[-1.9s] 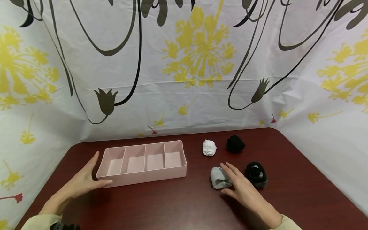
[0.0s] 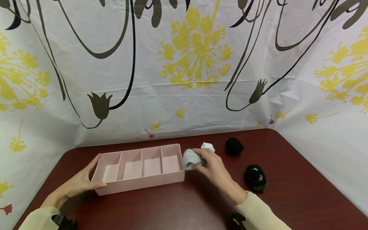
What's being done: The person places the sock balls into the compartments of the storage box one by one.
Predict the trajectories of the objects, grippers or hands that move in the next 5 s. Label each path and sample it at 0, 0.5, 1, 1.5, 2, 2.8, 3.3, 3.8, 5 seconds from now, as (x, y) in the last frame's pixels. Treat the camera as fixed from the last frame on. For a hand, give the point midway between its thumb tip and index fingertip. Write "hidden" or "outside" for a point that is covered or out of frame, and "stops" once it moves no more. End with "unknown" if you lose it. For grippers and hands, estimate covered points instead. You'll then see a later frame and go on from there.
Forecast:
light gray sock ball: (193, 159) (174, 156) (169, 160) (168, 164) (169, 165) (173, 162) stops
right hand: (197, 159) (178, 155) (174, 159) (174, 161) (172, 164) (203, 158) (243, 159) (258, 169) (254, 173)

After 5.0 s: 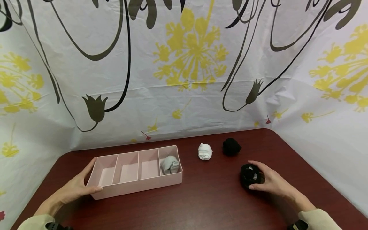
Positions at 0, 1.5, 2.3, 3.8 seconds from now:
black and gray patterned sock ball: (252, 177) (166, 153) (151, 160) (146, 169)
right hand: (252, 173) (167, 153) (151, 159) (150, 169)

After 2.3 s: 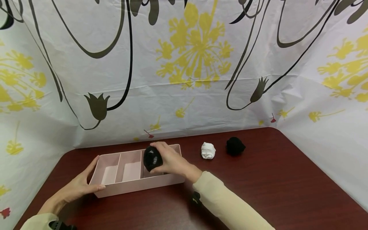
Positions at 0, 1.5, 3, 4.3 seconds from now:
black and gray patterned sock ball: (153, 159) (149, 168) stops
right hand: (153, 158) (152, 168) (190, 144) (210, 148)

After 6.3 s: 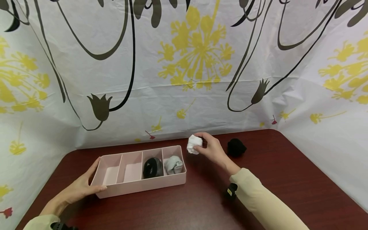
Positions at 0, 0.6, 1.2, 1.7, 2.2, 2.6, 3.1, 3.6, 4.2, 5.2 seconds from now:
white sock ball: (195, 144) (174, 144) (151, 150) (136, 158) (132, 164) (129, 171) (128, 174) (127, 175) (128, 175) (132, 173)
right hand: (197, 142) (177, 141) (154, 147) (139, 155) (133, 161) (129, 169) (132, 174) (133, 175) (132, 176) (170, 152)

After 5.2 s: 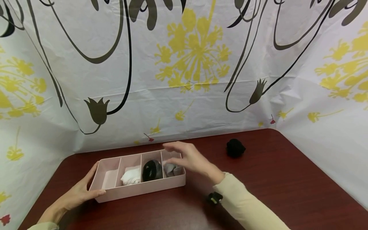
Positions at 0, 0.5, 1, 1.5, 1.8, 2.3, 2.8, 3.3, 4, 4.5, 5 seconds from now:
plain black sock ball: (235, 148) (235, 148) (235, 148) (235, 148) (235, 148) (235, 148) (235, 146) (235, 146) (234, 144) (218, 140) (197, 139)
right hand: (168, 154) (211, 145) (232, 141) (241, 139) (242, 141) (239, 143) (237, 144) (236, 145) (235, 142) (218, 139) (198, 138)

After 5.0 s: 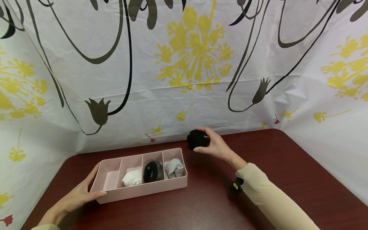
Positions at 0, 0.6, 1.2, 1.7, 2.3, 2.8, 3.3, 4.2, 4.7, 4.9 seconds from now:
plain black sock ball: (198, 140) (177, 141) (154, 146) (135, 153) (114, 162) (108, 170) (107, 173) (105, 176) (104, 179) (104, 180)
right hand: (199, 139) (179, 140) (155, 146) (135, 153) (115, 162) (109, 170) (108, 173) (105, 178) stops

